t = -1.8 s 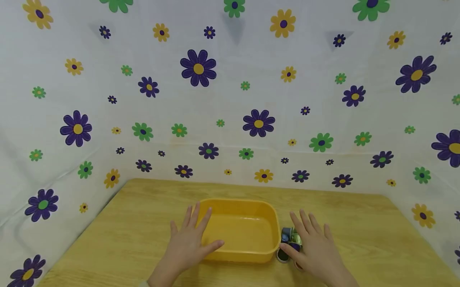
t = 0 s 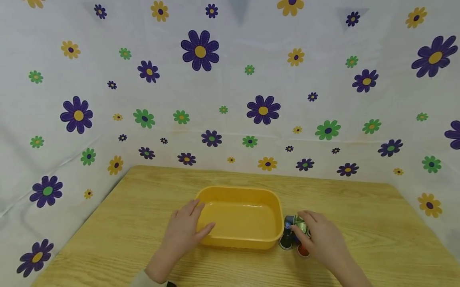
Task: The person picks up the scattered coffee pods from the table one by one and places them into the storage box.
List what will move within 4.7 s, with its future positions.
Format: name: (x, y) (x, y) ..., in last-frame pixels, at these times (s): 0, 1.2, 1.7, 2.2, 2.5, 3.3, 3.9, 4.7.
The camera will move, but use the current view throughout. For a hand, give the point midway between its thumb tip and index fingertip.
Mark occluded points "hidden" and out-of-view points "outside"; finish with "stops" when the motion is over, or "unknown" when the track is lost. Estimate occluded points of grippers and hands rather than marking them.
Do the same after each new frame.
right hand: (283, 215) (301, 214) (299, 208) (299, 208) (297, 213) (298, 216) (299, 214) (299, 208)

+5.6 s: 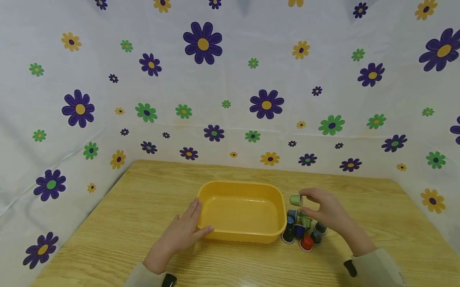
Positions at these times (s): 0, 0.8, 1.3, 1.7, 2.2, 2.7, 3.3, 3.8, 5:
pale gold coffee pod: (296, 200) (277, 204) (272, 223) stops
right hand: (288, 198) (269, 202) (267, 202) (271, 203) (285, 206) (303, 210) (306, 216) (307, 218) (306, 223)

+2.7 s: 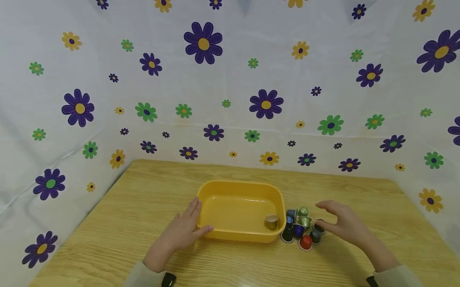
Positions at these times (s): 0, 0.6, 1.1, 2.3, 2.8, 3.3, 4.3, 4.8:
dark grey coffee pod: (319, 227) (319, 227) (319, 227) (320, 226) (321, 225) (324, 216) (319, 207) (311, 207)
right hand: (302, 209) (306, 215) (306, 217) (305, 223) (306, 220) (308, 212) (304, 204) (296, 204)

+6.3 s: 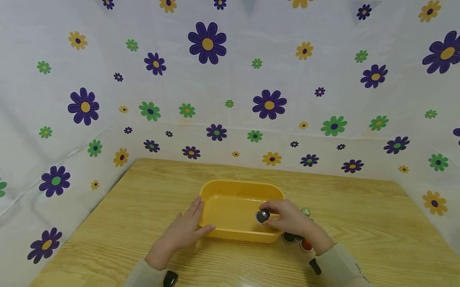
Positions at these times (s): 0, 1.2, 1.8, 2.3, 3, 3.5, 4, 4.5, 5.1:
dark grey coffee pod: (263, 215) (249, 226) stops
dark grey coffee pod: (316, 237) (316, 237) (316, 237) (316, 237) (316, 236) (316, 235) (316, 235) (317, 235) (319, 224)
right hand: (252, 212) (263, 214) (282, 215) (298, 221) (302, 227) (301, 229) (302, 230) (303, 228) (306, 221)

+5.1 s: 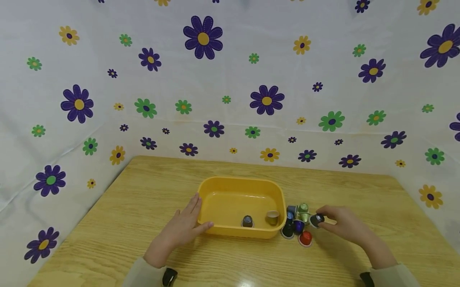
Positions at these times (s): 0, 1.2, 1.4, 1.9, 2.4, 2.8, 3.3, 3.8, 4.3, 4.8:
dark grey coffee pod: (317, 219) (312, 212) (305, 212) (287, 211) (271, 206) (267, 208) (266, 210) (265, 211) (264, 212) (261, 224)
right hand: (304, 216) (299, 208) (294, 208) (277, 207) (261, 202) (258, 205) (257, 206) stops

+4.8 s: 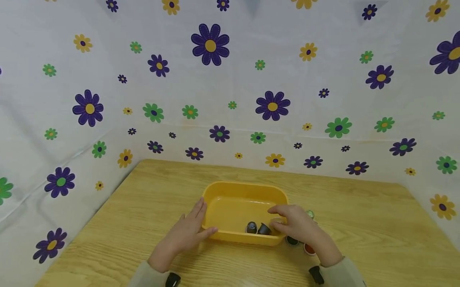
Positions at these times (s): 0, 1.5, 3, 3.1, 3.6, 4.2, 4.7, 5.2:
right hand: (259, 213) (261, 213) (297, 220) (298, 220) (299, 221) (297, 224) (297, 224) (294, 217)

